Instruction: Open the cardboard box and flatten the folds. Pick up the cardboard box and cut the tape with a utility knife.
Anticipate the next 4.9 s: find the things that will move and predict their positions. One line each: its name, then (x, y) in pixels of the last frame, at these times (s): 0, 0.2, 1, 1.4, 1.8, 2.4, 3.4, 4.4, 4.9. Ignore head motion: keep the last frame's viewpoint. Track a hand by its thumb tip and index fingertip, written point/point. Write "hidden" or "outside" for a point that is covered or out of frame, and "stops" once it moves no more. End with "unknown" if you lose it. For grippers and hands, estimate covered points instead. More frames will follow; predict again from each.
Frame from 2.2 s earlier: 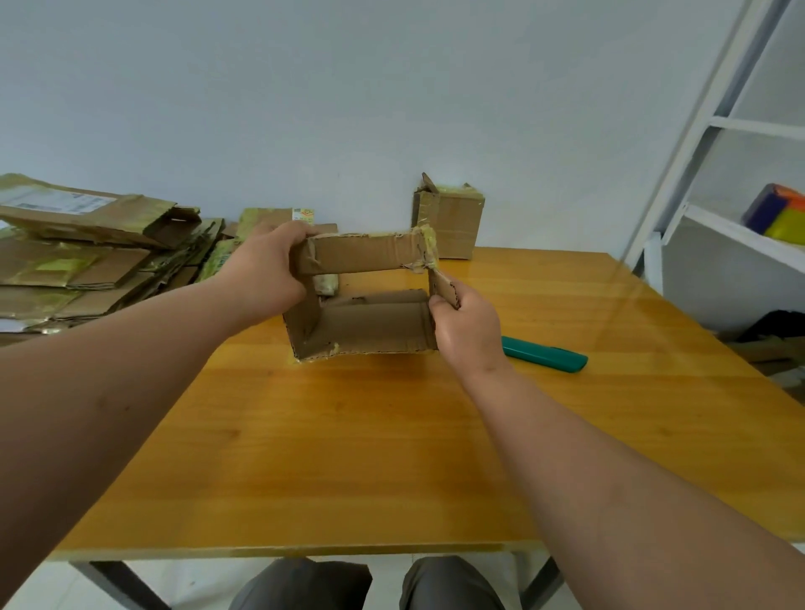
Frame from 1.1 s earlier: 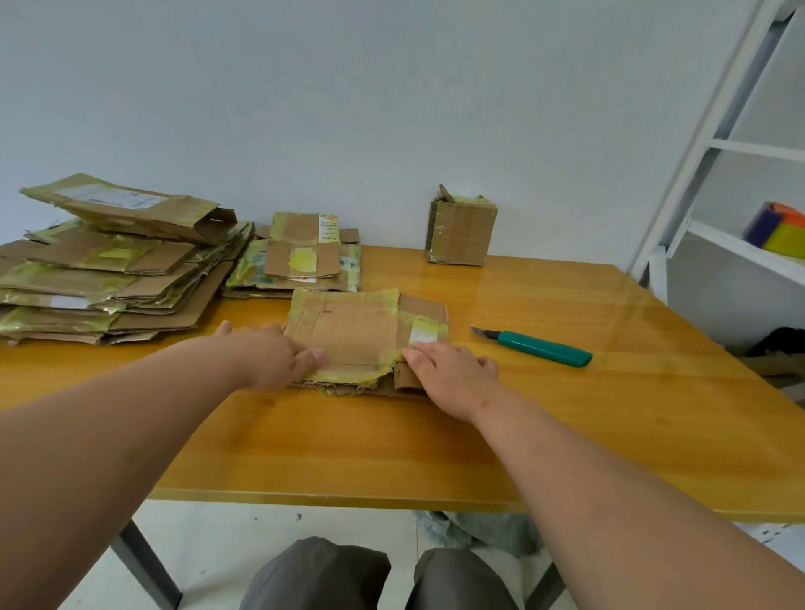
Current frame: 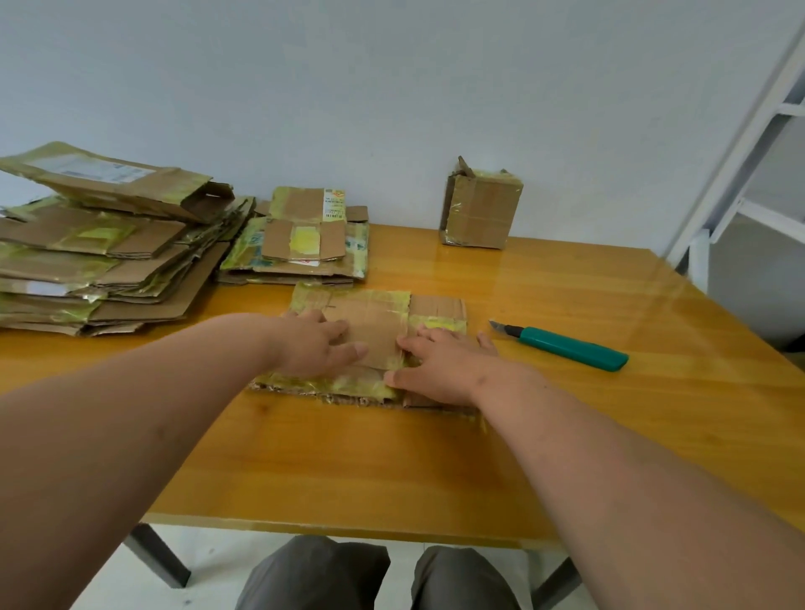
larger cardboard box with yellow tape: (367, 345) (375, 344) (381, 346) (374, 347) (365, 348) (355, 286) (306, 217) (305, 205) (305, 205)
small cardboard box: (482, 208) (482, 208) (482, 208) (482, 208) (482, 208) (482, 208) (482, 208) (466, 205) (471, 228)
left hand: (368, 349)/(349, 320) (371, 343)/(352, 320) (381, 347)/(358, 301) (366, 338)/(355, 297) (306, 337)/(298, 328) (287, 248)/(266, 203) (285, 250)/(319, 220) (426, 201)/(424, 210) (458, 212)/(446, 189)
right hand: (384, 367)/(396, 332) (378, 352)/(401, 340) (377, 339)/(403, 309) (375, 364)/(392, 318) (396, 338)/(398, 309) (433, 285)/(475, 260) (367, 254)/(362, 261) (468, 170)/(469, 176) (531, 185)/(527, 196)

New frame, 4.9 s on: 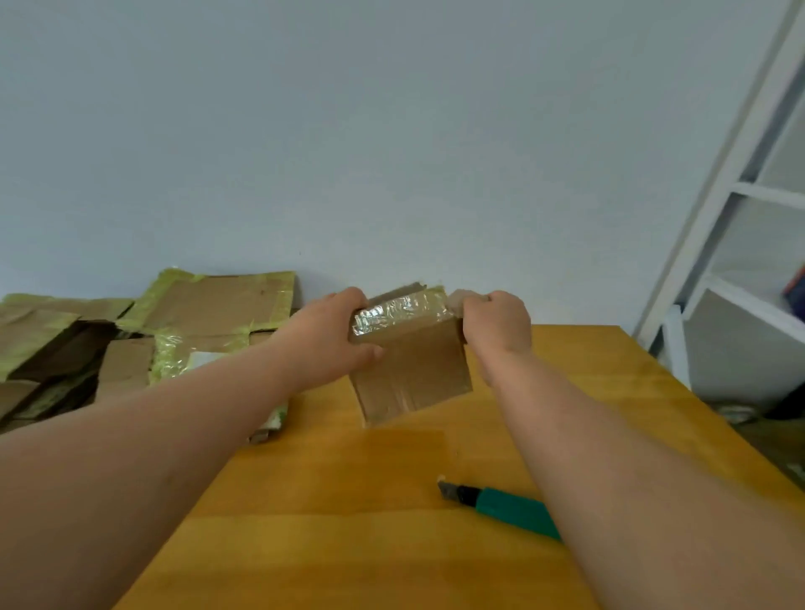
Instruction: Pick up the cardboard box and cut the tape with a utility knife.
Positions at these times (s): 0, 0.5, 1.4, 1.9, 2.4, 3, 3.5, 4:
small cardboard box: (410, 355) (336, 470) (330, 506) (322, 496) (318, 488) (318, 491) (318, 491) (330, 484)
green utility knife: (518, 512) (499, 496) (464, 467) (446, 473) (439, 470) (442, 498) (444, 514) (480, 467)
left hand: (385, 349)/(371, 315) (312, 421)/(297, 403) (339, 501)/(356, 450) (336, 461)/(356, 436) (325, 451)/(341, 428) (327, 455)/(345, 433) (324, 455)/(342, 436) (345, 467)/(340, 426)
right hand: (476, 300)/(473, 313) (383, 469)/(385, 424) (493, 511)/(481, 504) (454, 511)/(456, 541) (438, 503)/(449, 538) (440, 527)/(464, 578) (447, 545)/(480, 598) (485, 503)/(497, 549)

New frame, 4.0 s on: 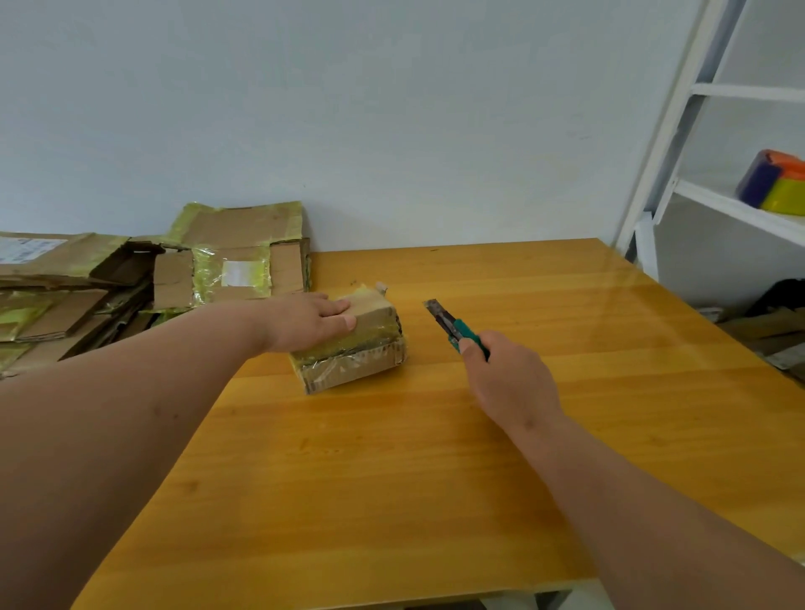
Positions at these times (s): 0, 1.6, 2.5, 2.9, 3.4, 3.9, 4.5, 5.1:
green utility knife: (468, 337) (389, 417) (390, 422) (385, 441) (422, 423) (424, 364) stops
left hand: (358, 315)/(352, 300) (358, 368)/(362, 311) (344, 359)/(353, 317) (349, 354)/(349, 316) (339, 355)/(347, 316) (365, 322)/(358, 301) (378, 336)/(314, 303) (370, 331)/(367, 297)
right hand: (466, 336)/(476, 368) (379, 378)/(375, 394) (375, 386)/(374, 400) (374, 405)/(376, 424) (409, 396)/(403, 401) (423, 364)/(416, 353) (435, 365)/(424, 355) (442, 373)/(435, 386)

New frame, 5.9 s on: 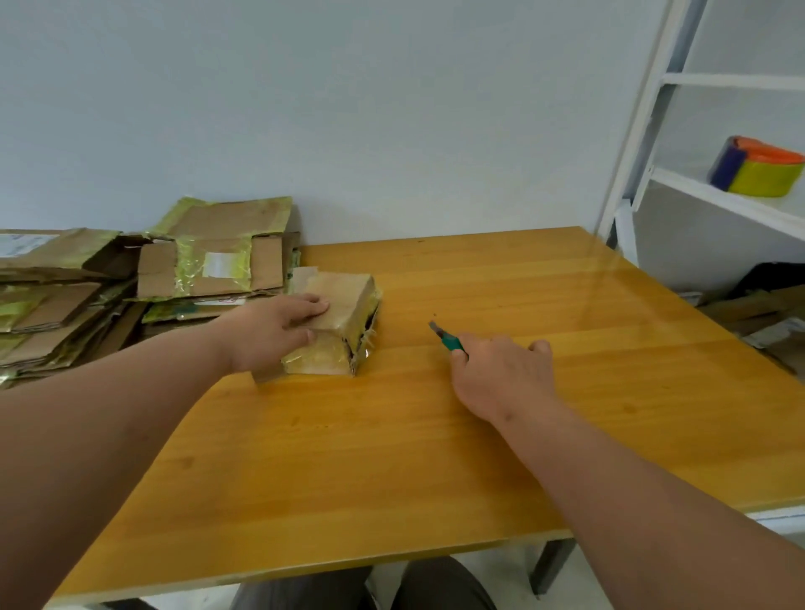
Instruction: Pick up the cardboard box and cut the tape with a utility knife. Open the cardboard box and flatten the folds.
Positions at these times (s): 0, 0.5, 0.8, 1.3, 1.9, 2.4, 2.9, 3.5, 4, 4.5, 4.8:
small cardboard box: (330, 322) (332, 338) (330, 337) (328, 344) (323, 346) (316, 337) (305, 332) (304, 339) (292, 372) (296, 369) (307, 370)
green utility knife: (454, 345) (497, 374) stops
left hand: (318, 331)/(332, 300) (307, 349)/(323, 321) (304, 346)/(325, 322) (300, 349)/(314, 317) (319, 313)/(286, 323) (297, 288)/(272, 294) (297, 326)/(243, 271) (240, 328)/(256, 316) (230, 362)/(240, 386) (314, 383)/(307, 347) (328, 391)/(307, 344)
right hand: (459, 346)/(459, 358) (401, 343)/(409, 319) (346, 338)/(380, 322) (370, 368)/(376, 336) (340, 353)/(385, 317) (348, 326)/(365, 289) (346, 310)/(353, 286) (356, 326)/(350, 309) (314, 369)/(319, 368) (323, 360)/(328, 319) (326, 357)/(329, 332)

